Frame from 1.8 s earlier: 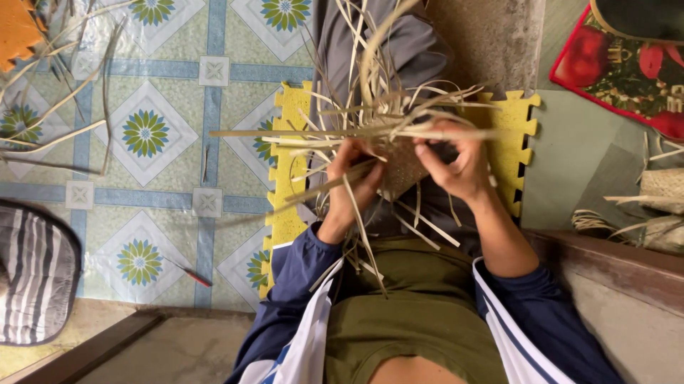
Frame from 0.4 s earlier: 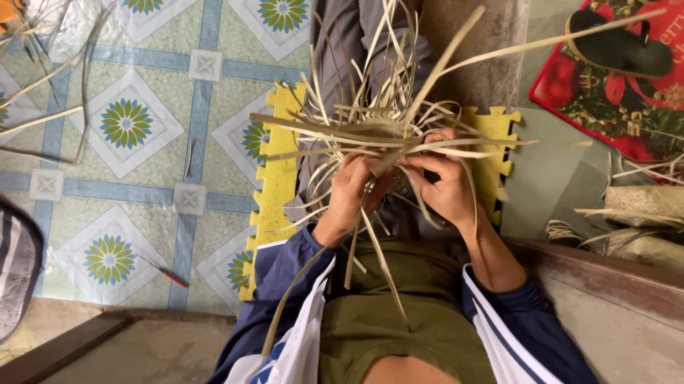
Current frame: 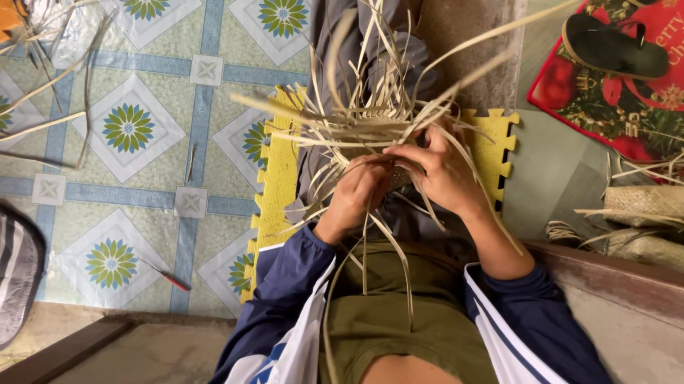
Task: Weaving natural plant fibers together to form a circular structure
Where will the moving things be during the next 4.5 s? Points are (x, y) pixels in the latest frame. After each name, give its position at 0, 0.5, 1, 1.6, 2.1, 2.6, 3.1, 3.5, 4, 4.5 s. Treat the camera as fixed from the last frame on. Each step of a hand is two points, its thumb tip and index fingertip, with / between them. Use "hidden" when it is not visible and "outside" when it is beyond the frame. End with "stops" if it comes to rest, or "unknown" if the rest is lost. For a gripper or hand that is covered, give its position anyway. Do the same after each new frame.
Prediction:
left hand: (391, 174)/(393, 172) (389, 169)/(386, 159) (401, 159)/(399, 151) (389, 158)/(387, 152) (393, 155)/(389, 144) (380, 156)/(374, 134) (389, 150)/(377, 140) (390, 150)/(385, 139) (392, 150)/(392, 147) (394, 147)/(395, 141)
right hand: (398, 162)/(392, 150) (400, 164)/(395, 157) (403, 162)/(398, 165) (392, 152)/(399, 148) (393, 147)/(396, 143) (389, 149)/(395, 141) (389, 157)/(387, 156) (389, 160)/(387, 157) (399, 150)/(400, 145) (400, 160)/(398, 158)

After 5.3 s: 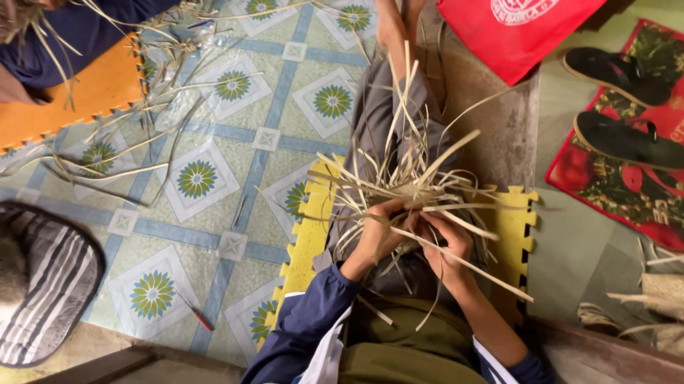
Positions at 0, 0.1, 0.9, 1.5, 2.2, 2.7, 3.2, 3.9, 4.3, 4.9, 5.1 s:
partly woven straw basket with loose strands: (411, 208) (411, 206) (412, 211) (403, 195) (404, 204) (405, 210) (404, 206) (405, 210) (411, 209) (412, 204) (407, 204)
left hand: (423, 214)/(422, 205) (419, 216)/(418, 209) (421, 223)/(423, 218) (410, 183)/(403, 178) (411, 209)/(409, 204) (431, 219)/(423, 206) (416, 211)/(416, 204) (238, 188)/(219, 190) (416, 198)/(404, 202) (419, 197)/(414, 197) (422, 207)/(419, 206)
right hand: (420, 221)/(422, 212) (421, 221)/(421, 212) (425, 226)/(430, 224) (388, 283)/(381, 275) (417, 215)/(416, 208) (414, 217)/(413, 215) (406, 233)/(402, 224) (400, 233)/(395, 226) (399, 239)/(397, 237) (420, 245)/(406, 243) (423, 213)/(418, 209)

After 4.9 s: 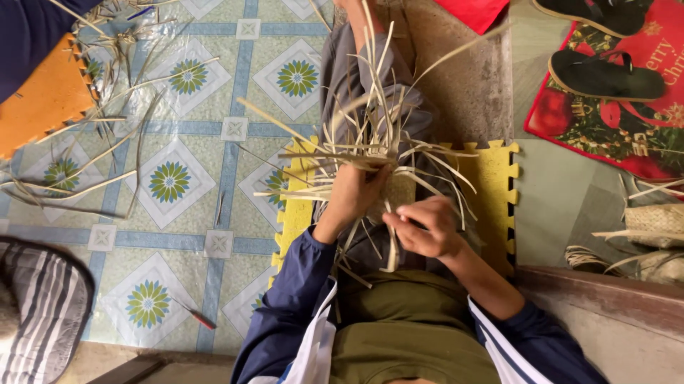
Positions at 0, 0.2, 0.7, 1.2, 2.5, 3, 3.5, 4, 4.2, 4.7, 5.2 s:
partly woven straw basket with loose strands: (388, 176) (383, 177) (380, 177) (384, 179) (382, 177) (366, 170) (378, 176) stops
left hand: (394, 167)/(390, 168) (398, 177)/(396, 177) (395, 178)/(391, 184) (392, 181)/(385, 187) (386, 176)/(375, 180) (367, 188)/(361, 189) (385, 174)/(375, 177) (382, 181)/(382, 185) (381, 181)/(380, 185) (382, 184)/(381, 185) (387, 188)/(386, 182)
right hand: (400, 217)/(385, 218) (400, 184)/(394, 180) (393, 201)/(391, 201) (391, 205)/(390, 205) unknown

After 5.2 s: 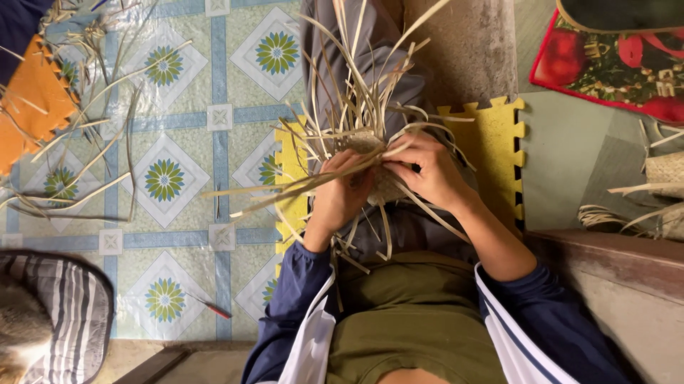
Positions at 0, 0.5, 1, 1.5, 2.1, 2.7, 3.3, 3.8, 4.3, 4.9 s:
partly woven straw basket with loose strands: (372, 160) (368, 161) (352, 161) (314, 174) (311, 177) (315, 171) (177, 105) hidden hidden outside
left hand: (378, 170)/(376, 164) (382, 169)/(384, 163) (383, 170)/(382, 161) (387, 175)/(381, 161) (361, 149)/(359, 155) (362, 150)/(358, 149) (213, 61)/(226, 57) unknown
right hand: (385, 163)/(377, 160) (388, 165)/(380, 160) (387, 171)/(389, 166) (367, 176)/(370, 173) (401, 158)/(405, 143) (377, 173)/(390, 129) (403, 150)/(405, 113) (400, 151)/(407, 115) (398, 153)/(401, 120) (375, 166)/(371, 131)

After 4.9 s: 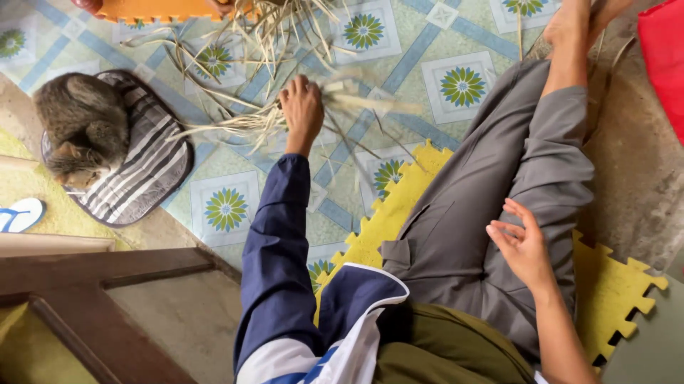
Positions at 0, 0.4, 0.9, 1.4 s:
small starter weave of long fiber strips: (280, 113) (511, 108) (542, 217) (536, 231)
left hand: (319, 95)/(314, 94) (438, 56)/(433, 77) (570, 169)/(559, 182) (570, 197)/(552, 192)
right hand: (490, 230)/(509, 200) (486, 213)/(492, 195) (521, 248)/(537, 237) (511, 247)/(522, 248)

